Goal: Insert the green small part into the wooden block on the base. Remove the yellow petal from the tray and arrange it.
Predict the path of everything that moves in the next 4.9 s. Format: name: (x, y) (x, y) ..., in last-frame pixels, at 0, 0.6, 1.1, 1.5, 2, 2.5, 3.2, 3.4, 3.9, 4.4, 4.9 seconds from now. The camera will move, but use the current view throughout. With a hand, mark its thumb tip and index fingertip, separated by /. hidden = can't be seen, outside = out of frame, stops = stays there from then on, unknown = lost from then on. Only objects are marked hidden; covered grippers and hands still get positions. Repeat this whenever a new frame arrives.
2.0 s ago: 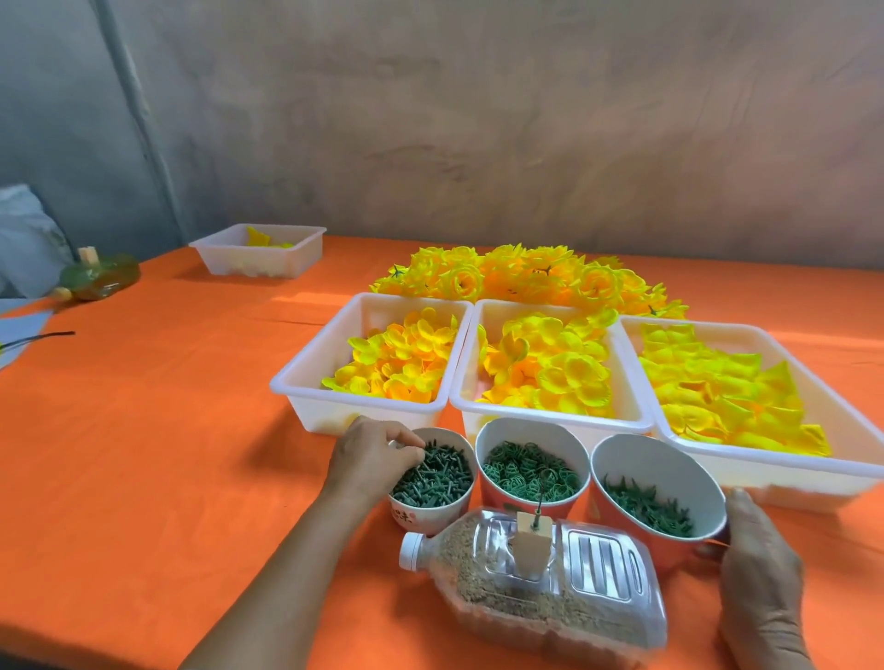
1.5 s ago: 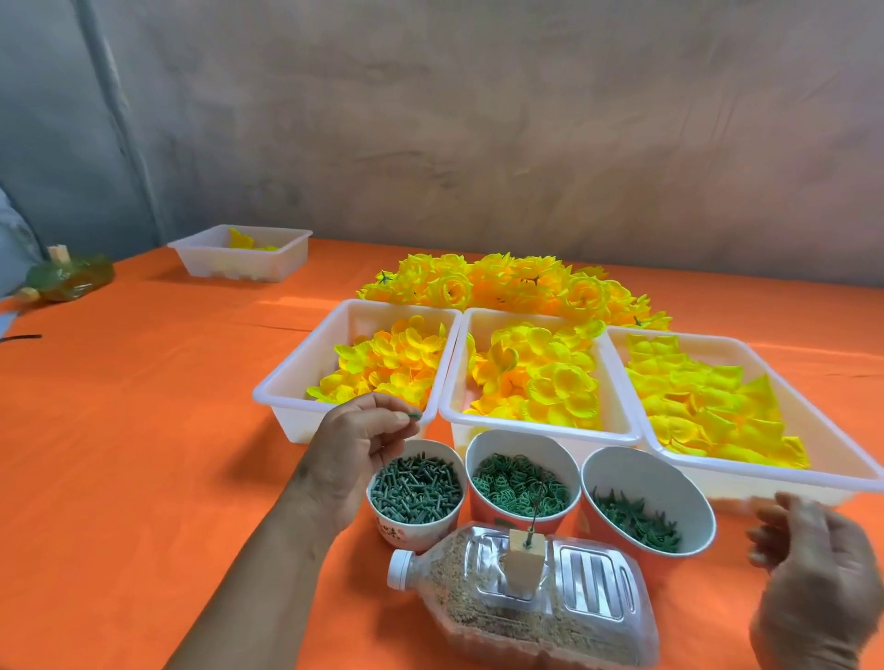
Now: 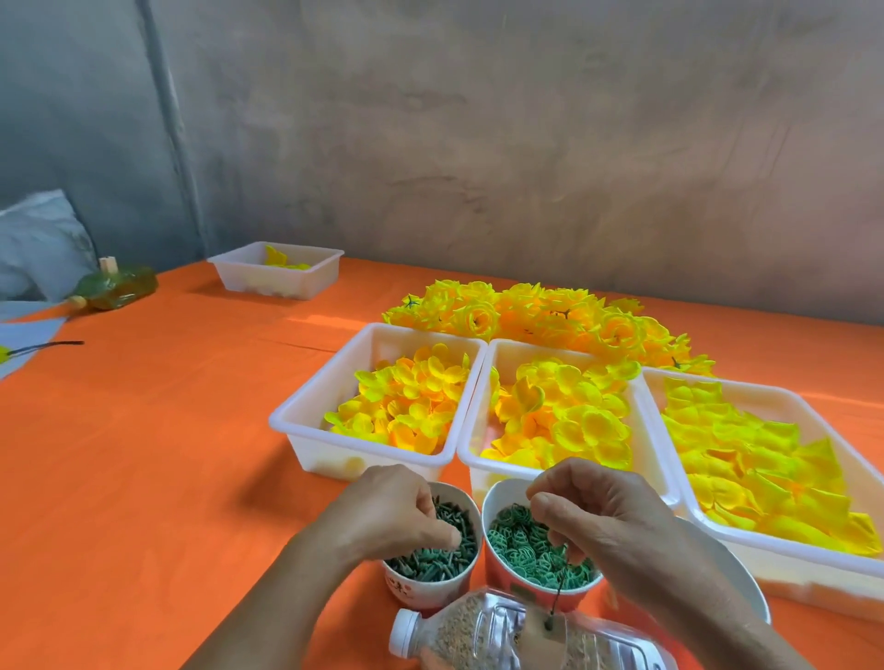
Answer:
yellow fabric petal: hidden hidden hidden hidden hidden hidden (410, 379) (412, 378) (418, 381) (417, 377) (425, 371)
left hand: (459, 537)/(423, 535) (343, 323)/(341, 324) (359, 381)/(350, 361) (378, 367)/(373, 360) (420, 364)/(416, 332) (389, 428)/(392, 420) (383, 379)/(391, 375) (405, 362)/(405, 365) (422, 364)/(430, 366) (424, 365)/(427, 358) (434, 371)/(440, 358)
right hand: (531, 502)/(525, 505) (443, 414)/(437, 410) (406, 470)/(417, 473) (475, 584)/(476, 581) (420, 362)/(426, 371) (423, 361)/(451, 350) (428, 381)/(423, 359) (417, 389)/(409, 385) (424, 386)/(424, 394) (421, 369)/(417, 378) (432, 348)/(422, 367)

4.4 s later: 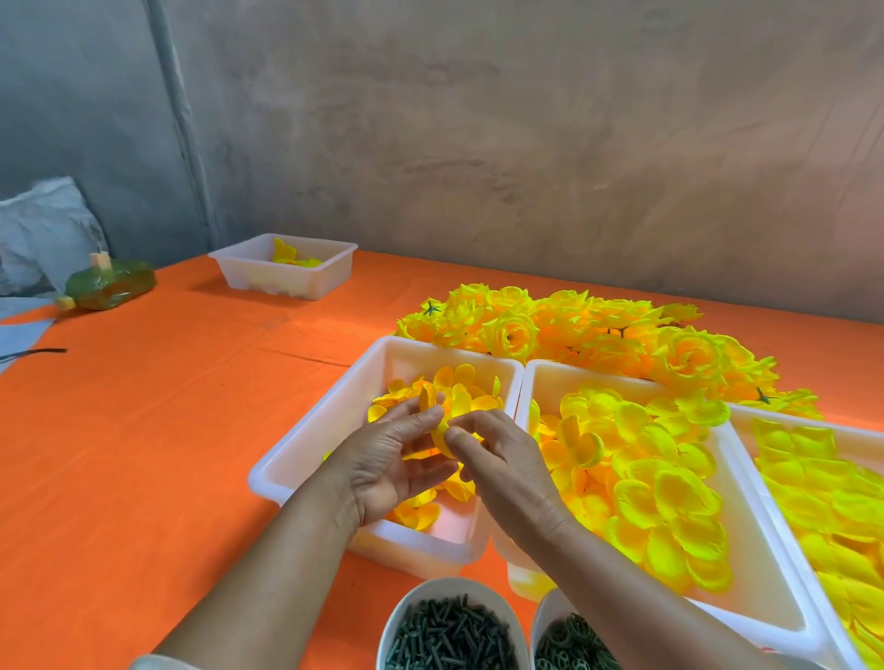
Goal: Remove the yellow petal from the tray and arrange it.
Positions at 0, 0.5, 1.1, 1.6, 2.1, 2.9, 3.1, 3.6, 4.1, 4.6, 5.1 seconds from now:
yellow fabric petal: (441, 430) (452, 423) (451, 431) (450, 431) (448, 425) (473, 413) (473, 410) (472, 412) (458, 419) (440, 421) (427, 417)
left hand: (449, 414)/(453, 398) (464, 425)/(470, 403) (462, 425)/(469, 407) (458, 429)/(468, 407) (437, 413)/(455, 390) (447, 412)/(445, 411) (438, 414)/(443, 414) (438, 410)/(444, 409) (439, 429)/(443, 423) (436, 424)/(435, 412) (448, 423)/(426, 408)
right hand: (446, 421)/(440, 432) (461, 392)/(447, 420) (468, 410)/(451, 430) (466, 417)/(465, 434) (464, 415)/(463, 398) (461, 416)/(480, 403) (458, 416)/(474, 398) (456, 416)/(476, 400) (453, 418)/(461, 409) (459, 409)/(438, 412) (449, 422)/(450, 438)

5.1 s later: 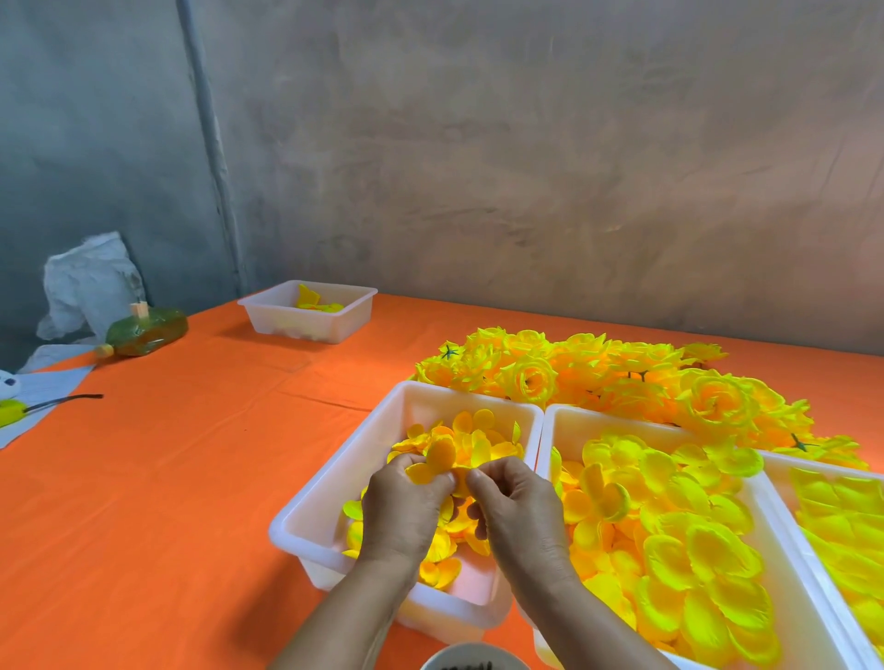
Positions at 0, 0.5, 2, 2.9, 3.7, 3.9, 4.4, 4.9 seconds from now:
yellow fabric petal: (446, 467) (449, 465) (440, 451) (455, 476) (459, 487) (453, 500) (463, 486) (463, 472)
yellow fabric petal: hidden hidden hidden hidden (396, 510) (394, 481) hidden hidden
left hand: (467, 474)/(445, 457) (472, 472)/(449, 457) (458, 468)/(455, 456) (447, 467)/(458, 460) (375, 531)/(391, 491) (371, 499)/(388, 461) (431, 522)/(436, 475) (442, 404)/(454, 428)
right hand: (468, 473)/(469, 490) (481, 473)/(478, 483) (463, 469)/(467, 497) (473, 461)/(467, 480) (488, 480)/(467, 467) (484, 484)/(461, 480) (498, 484)/(474, 471) (496, 473)/(478, 461)

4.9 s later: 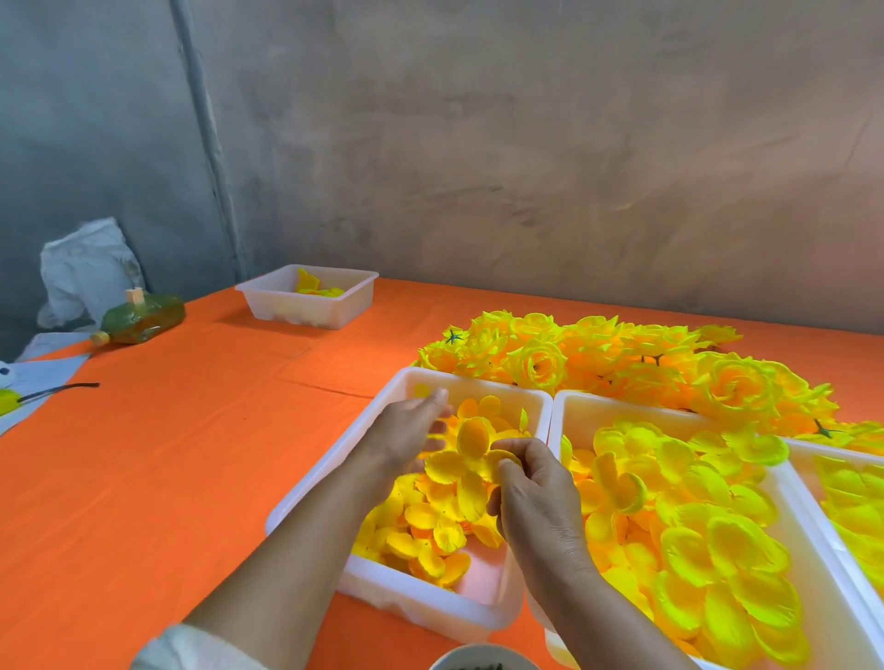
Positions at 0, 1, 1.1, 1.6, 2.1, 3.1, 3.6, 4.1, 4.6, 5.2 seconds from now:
yellow fabric petal: (470, 463) (468, 455) (465, 464) (466, 470) (469, 467) (470, 447) (469, 483) (471, 466) (514, 446) (493, 453)
left hand: (446, 392)/(459, 416) (470, 473)/(474, 442) (473, 478)/(482, 445) (482, 484)/(485, 457) (465, 465)/(478, 449) (428, 464)/(436, 454) (449, 472)/(467, 475) (464, 478)/(476, 473) (445, 482)/(466, 484) (444, 465)/(447, 458)
right hand: (504, 464)/(485, 452) (492, 440)/(470, 456) (477, 446)/(463, 458) (470, 459)/(466, 470) (489, 447)/(475, 468) (498, 439)/(488, 456) (462, 445)/(476, 453) (479, 457)/(478, 463) (527, 437)/(524, 441) (493, 447)/(492, 447)

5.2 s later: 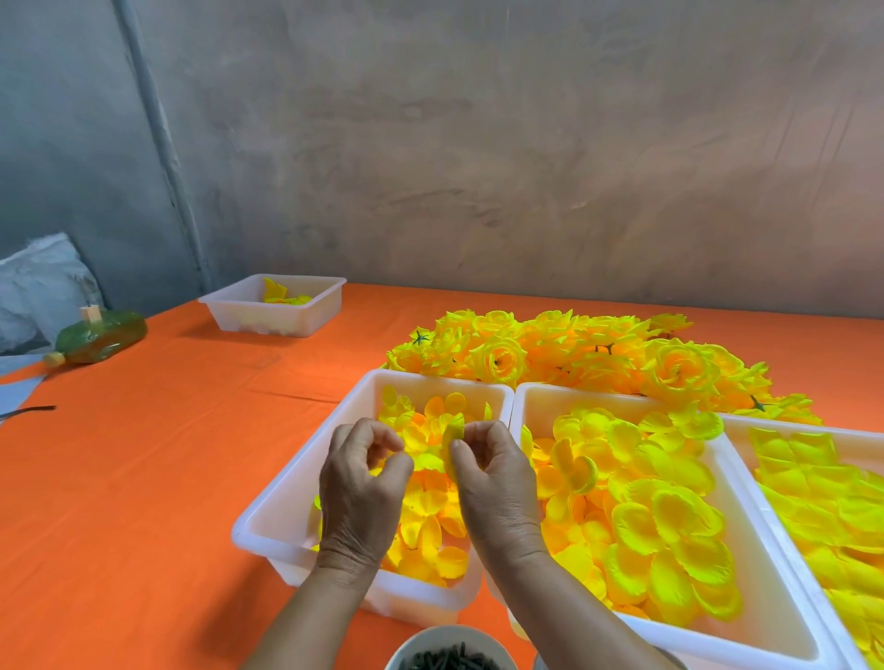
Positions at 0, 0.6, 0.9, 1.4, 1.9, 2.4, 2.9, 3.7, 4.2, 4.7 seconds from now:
yellow fabric petal: (452, 445) (439, 442) (441, 455) (476, 435) (464, 437) (467, 391) hidden hidden hidden hidden
yellow fabric petal: hidden hidden hidden (373, 443) (388, 442) (413, 407) hidden hidden hidden hidden
left hand: (402, 459)/(406, 452) (419, 435)/(429, 443) (426, 451)/(431, 449) (366, 455)/(365, 440) (390, 450)/(388, 435) (419, 418)/(420, 394) (430, 491)/(399, 458) (418, 504)/(423, 494) (435, 459)/(435, 449) (432, 448)/(440, 451)
right hand: (452, 439)/(450, 439) (432, 448)/(452, 462) (451, 438)/(466, 456) (499, 426)/(501, 428) (476, 424)/(475, 429) (472, 396)/(468, 385) (496, 427)/(484, 400) (525, 498)/(500, 491) (449, 470)/(442, 457) (431, 477)/(422, 473)

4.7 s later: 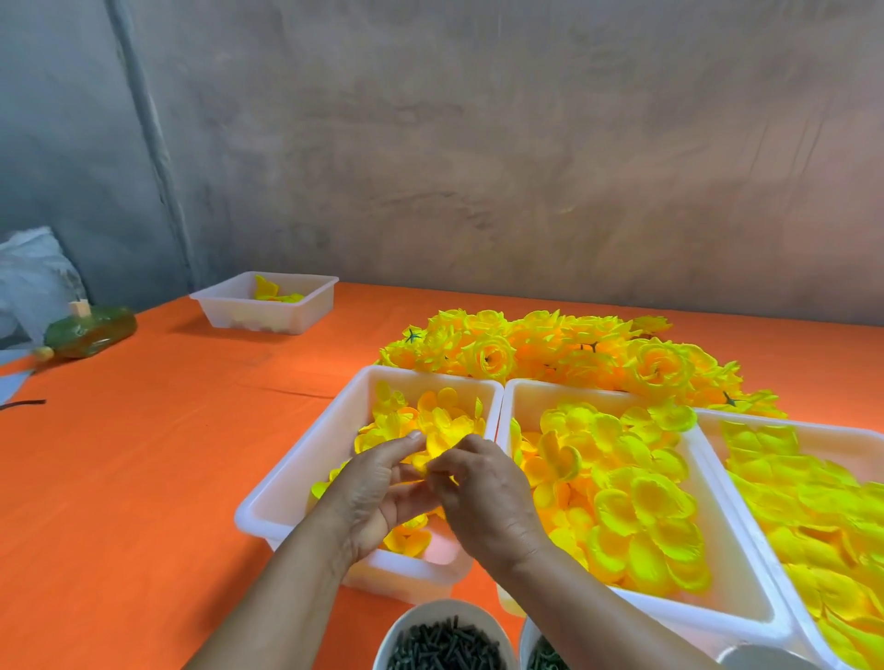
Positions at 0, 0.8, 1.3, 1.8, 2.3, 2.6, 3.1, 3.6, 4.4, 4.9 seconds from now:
yellow fabric petal: (431, 459) (442, 464) (452, 460) (460, 440) (439, 437) (497, 371) (442, 435) hidden hidden hidden
left hand: (428, 437)/(435, 440) (433, 463)/(450, 453) (429, 475)/(440, 456) (435, 461)/(433, 456) (410, 457)/(407, 444) (402, 470)/(397, 451) (422, 498)/(418, 473) (424, 483)/(436, 472) (528, 476)/(551, 477) (643, 488)/(624, 478)
right hand: (427, 464)/(418, 460) (446, 451)/(464, 459) (460, 442)/(467, 450) (471, 430)/(476, 436) (433, 444)/(447, 457) (521, 360)/(527, 364) (482, 394)/(476, 390) (586, 461)/(573, 457) (665, 485)/(651, 486) (658, 467)/(661, 470)

